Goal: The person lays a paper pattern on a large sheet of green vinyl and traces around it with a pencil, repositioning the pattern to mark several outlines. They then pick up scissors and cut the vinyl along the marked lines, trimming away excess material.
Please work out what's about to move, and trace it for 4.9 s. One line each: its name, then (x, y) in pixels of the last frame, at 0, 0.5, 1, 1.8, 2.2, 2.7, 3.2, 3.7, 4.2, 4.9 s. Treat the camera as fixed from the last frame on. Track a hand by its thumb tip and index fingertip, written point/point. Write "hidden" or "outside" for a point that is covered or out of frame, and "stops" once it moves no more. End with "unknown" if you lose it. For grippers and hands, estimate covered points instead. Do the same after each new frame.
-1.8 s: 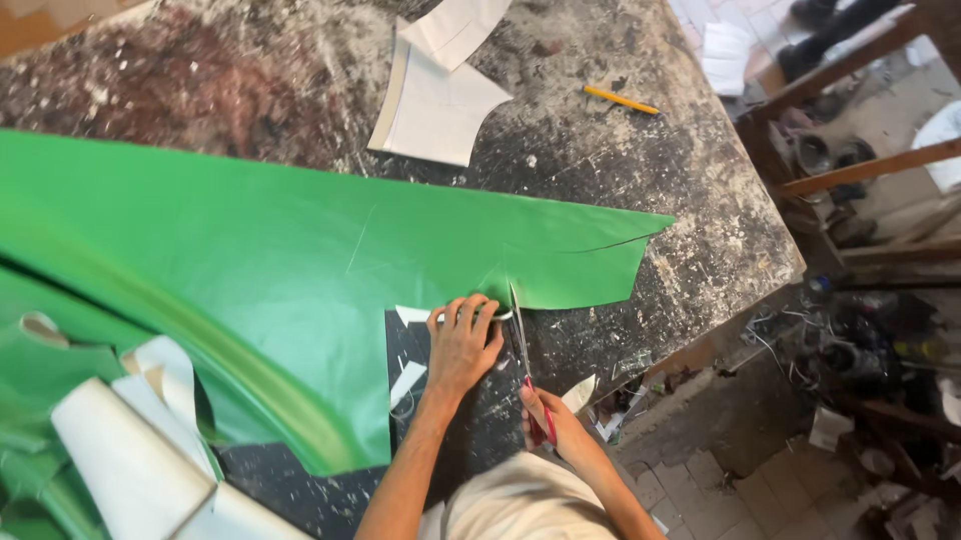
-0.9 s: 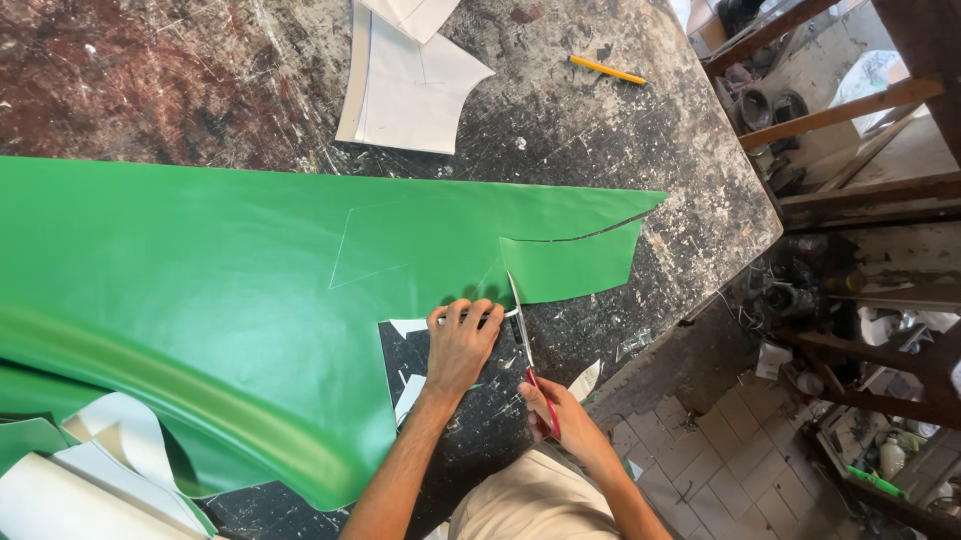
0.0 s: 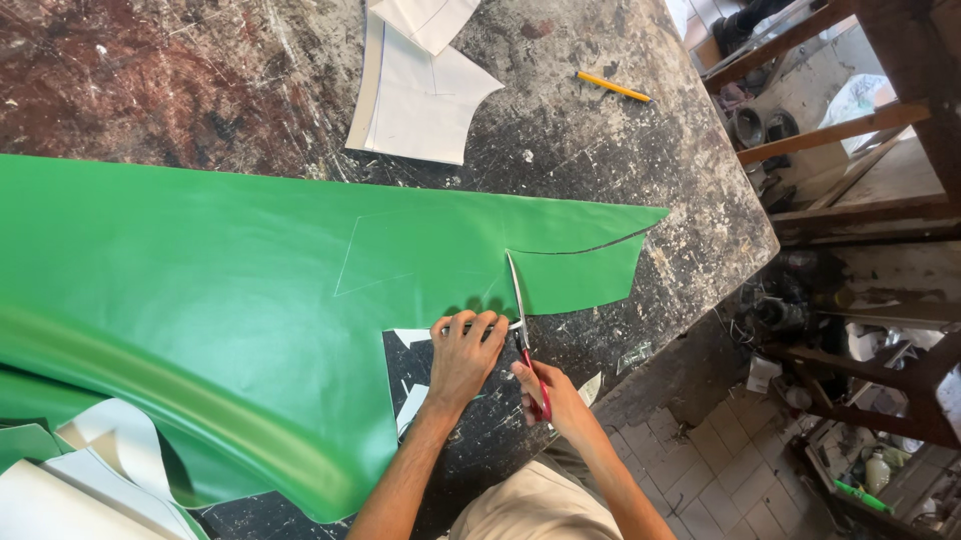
red-handled scissors: (526, 343) (529, 327) (529, 308) (534, 308) (577, 308) (557, 266) (516, 304) (509, 302) (503, 291) (496, 283)
left hand: (502, 342)/(503, 320) (505, 345)/(507, 323) (508, 345)/(509, 327) (495, 324)/(492, 310) (490, 309)/(482, 293) (467, 311)/(452, 304) (454, 334)/(439, 325) (463, 325)/(449, 317) (465, 321)/(450, 311) (474, 314)/(459, 307)
right hand: (518, 361)/(523, 389) (523, 343)/(524, 371) (527, 319)/(524, 351) (535, 327)/(538, 351) (588, 330)/(596, 344) (582, 275)/(602, 277) (532, 318)/(553, 316) (527, 313)/(550, 316) (520, 306)/(548, 304) (508, 299)/(542, 293)

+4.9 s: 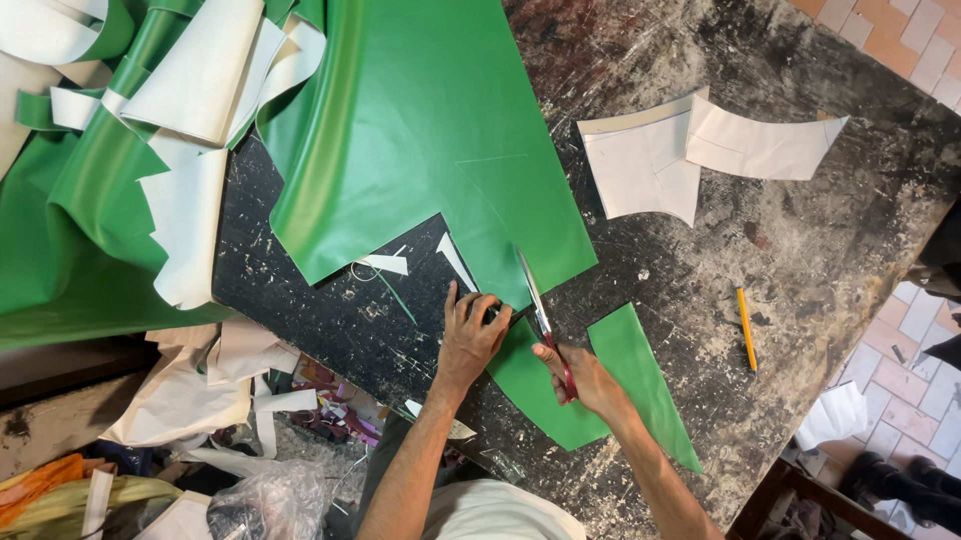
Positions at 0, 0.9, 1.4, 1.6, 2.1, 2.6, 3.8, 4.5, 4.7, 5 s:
red-handled scissors: (547, 330) (556, 293) (555, 282) (556, 281) (549, 266) (540, 248) (543, 275) (605, 334) (599, 328) (599, 329)
left hand: (507, 325)/(510, 307) (514, 326)/(514, 311) (516, 326)/(514, 314) (516, 327)/(515, 314) (517, 331)/(519, 317) (518, 329)/(521, 317) (506, 312)/(500, 298) (564, 283)/(557, 258) (562, 284)/(557, 269) (563, 284)/(559, 276)
right hand: (538, 345)/(555, 378) (550, 311)/(568, 337) (548, 301)/(574, 325) (550, 301)/(578, 323) (544, 281)/(568, 306) (535, 264)/(566, 288) (540, 291)/(566, 317) (603, 365)/(612, 389) (596, 358)/(608, 385) (596, 355)/(606, 384)

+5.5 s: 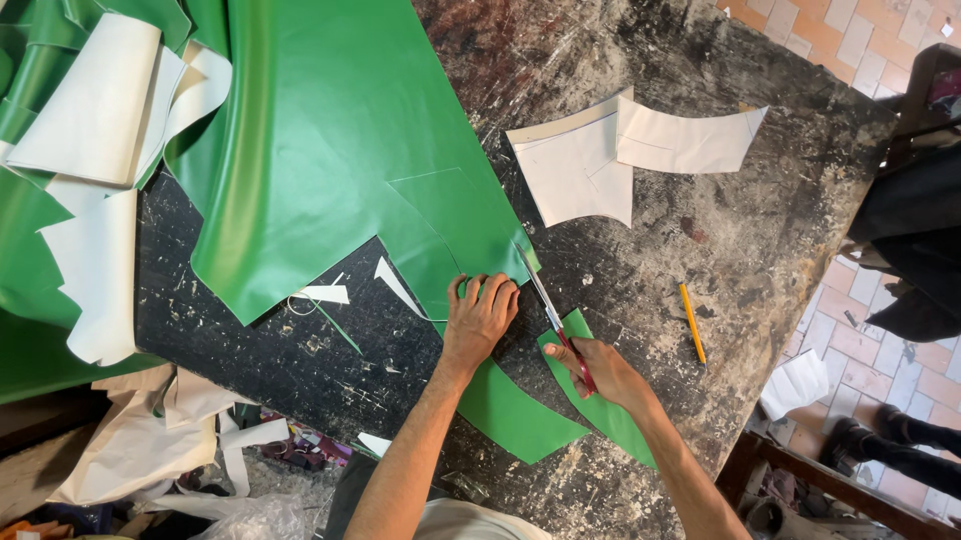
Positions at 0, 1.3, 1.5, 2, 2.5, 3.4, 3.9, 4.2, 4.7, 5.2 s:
red-handled scissors: (556, 322) (557, 307) (558, 301) (556, 299) (552, 280) (540, 252) (536, 241) (551, 212) (535, 170) (538, 173)
left hand: (515, 294)/(509, 287) (521, 298)/(514, 289) (522, 298)/(514, 289) (522, 299)/(515, 290) (523, 304)/(519, 290) (526, 307)/(524, 292) (529, 307)/(523, 294) (534, 313)/(527, 300) (537, 328)/(536, 313) (538, 330)/(536, 314)
right hand: (550, 349)/(574, 375) (552, 332)/(576, 359) (551, 326)/(578, 351) (548, 326)/(576, 351) (546, 309)/(579, 333) (530, 276)/(567, 298) (530, 265)/(568, 284) (567, 232)/(594, 246) (566, 193)/(594, 174) (561, 187)/(595, 176)

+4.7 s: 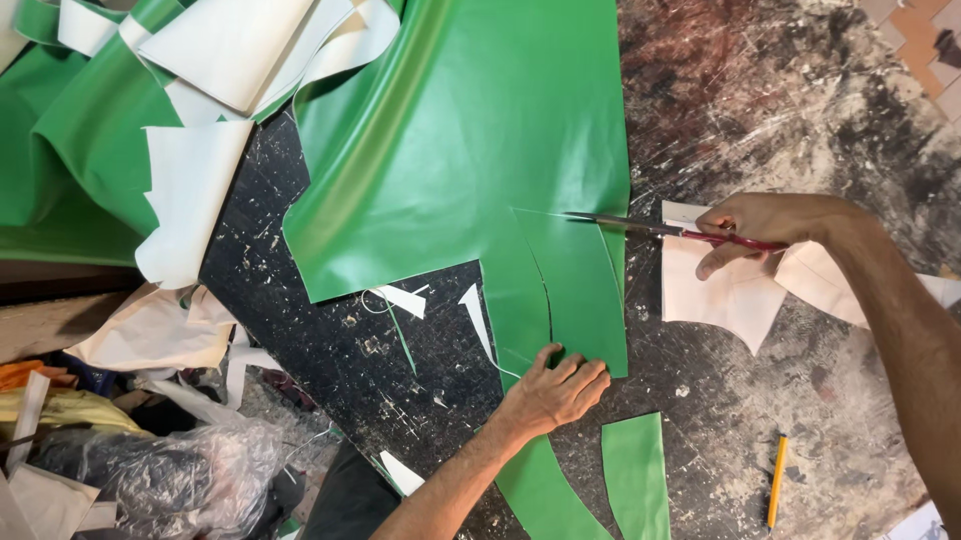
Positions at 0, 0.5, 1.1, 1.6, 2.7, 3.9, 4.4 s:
red-handled scissors: (668, 231) (666, 233) (646, 228) (650, 228) (655, 232) (642, 228) (623, 222)
right hand: (694, 271)/(733, 261) (688, 260)/(729, 260) (663, 261)/(707, 253) (671, 262)/(711, 255) (676, 258)/(713, 256) (659, 264)/(705, 254) (644, 262)/(695, 248)

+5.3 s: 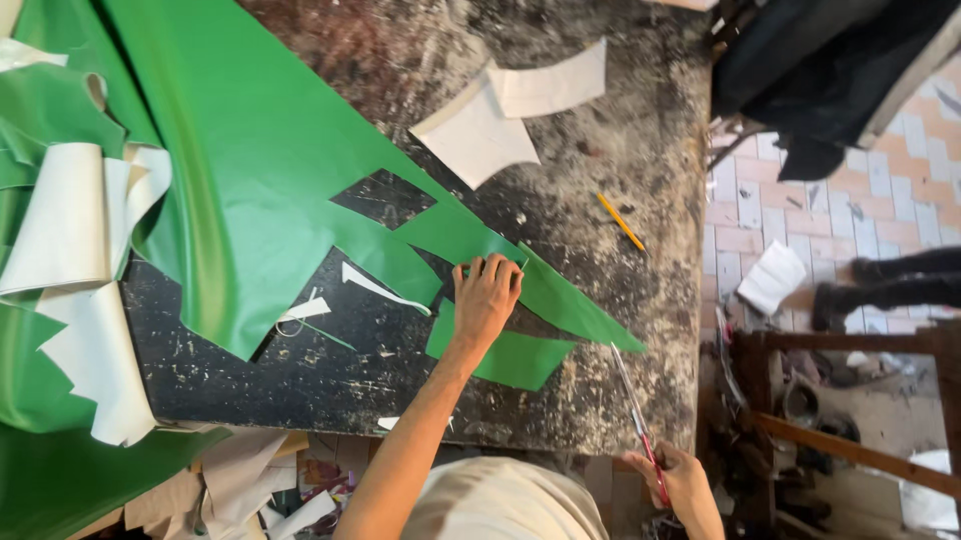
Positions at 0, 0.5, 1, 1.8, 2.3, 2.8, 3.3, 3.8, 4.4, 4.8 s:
red-handled scissors: (640, 426) (616, 409) (584, 365) (624, 381) (640, 448) (635, 415) (630, 405) (627, 403) (628, 402) (625, 385)
curved green vinyl piece with white back: (455, 237) (461, 254) (467, 288) (524, 350) (508, 353) (512, 352) (514, 352) (514, 354) (514, 353) (522, 345)
left hand: (516, 278)/(507, 273) (504, 294)/(514, 250) (474, 288)/(466, 269) (535, 322)/(527, 309) (566, 360)/(564, 346) (560, 356)/(576, 346) (562, 358)/(582, 347) (564, 360)/(582, 350) (563, 357)/(583, 349) (565, 344)/(562, 337)
right hand: (631, 453)/(651, 475) (613, 435)/(633, 442) (592, 396)/(611, 398) (630, 404)/(635, 415) (644, 467)/(655, 489) (639, 435)/(646, 455) (634, 423)/(644, 445) (629, 420)/(642, 443) (624, 420)/(641, 441) (615, 400)/(627, 415)

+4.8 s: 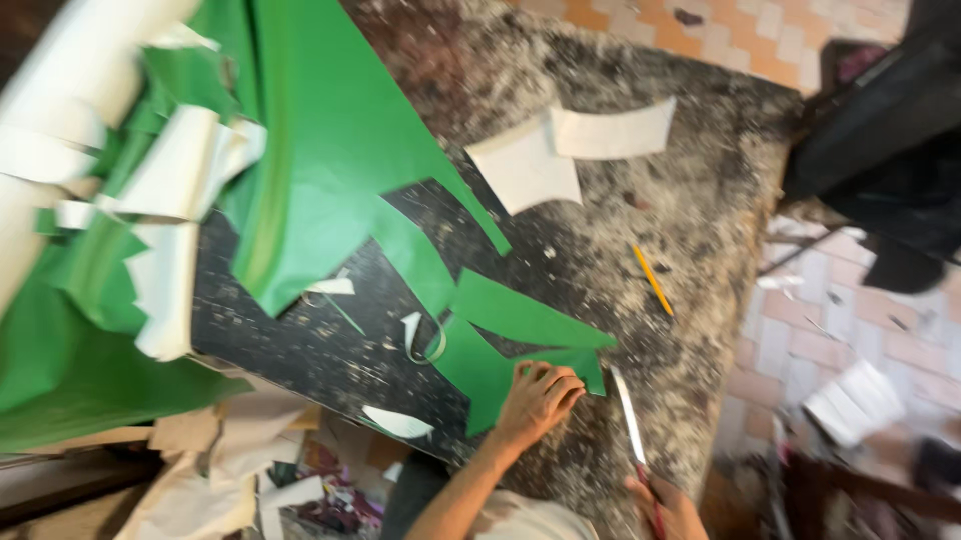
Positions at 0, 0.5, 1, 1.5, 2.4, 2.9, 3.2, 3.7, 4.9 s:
red-handled scissors: (638, 457) (640, 447) (638, 450) (639, 440) (658, 430) (645, 416) (673, 430) (624, 368) (466, 230)
curved green vinyl piece: (466, 357) (466, 357) (466, 357) (463, 335) (663, 255) (657, 269) stops
pointed green vinyl offcut: (521, 315) (521, 315) (521, 315) (521, 315) (521, 315) (561, 331) (565, 347) (306, 474) hidden
curved green vinyl piece with white back: (533, 378) (538, 254) (423, 280) (508, 386) (649, 314) (629, 224) stops
left hand: (578, 391)/(576, 383) (492, 268)/(493, 262) (385, 283)/(390, 270) (541, 384)/(544, 370) (648, 277)/(635, 247) (501, 326)/(508, 299) (500, 341)/(505, 325) (308, 457)/(303, 442) (408, 288)/(424, 280)
right hand: (623, 469)/(633, 491) (625, 464)/(648, 495) (622, 465)/(641, 501) (624, 460)/(642, 494) (631, 447)/(660, 476) (624, 429)/(640, 456) (645, 445)/(660, 469) (609, 397)/(636, 420) (461, 237)/(450, 269)

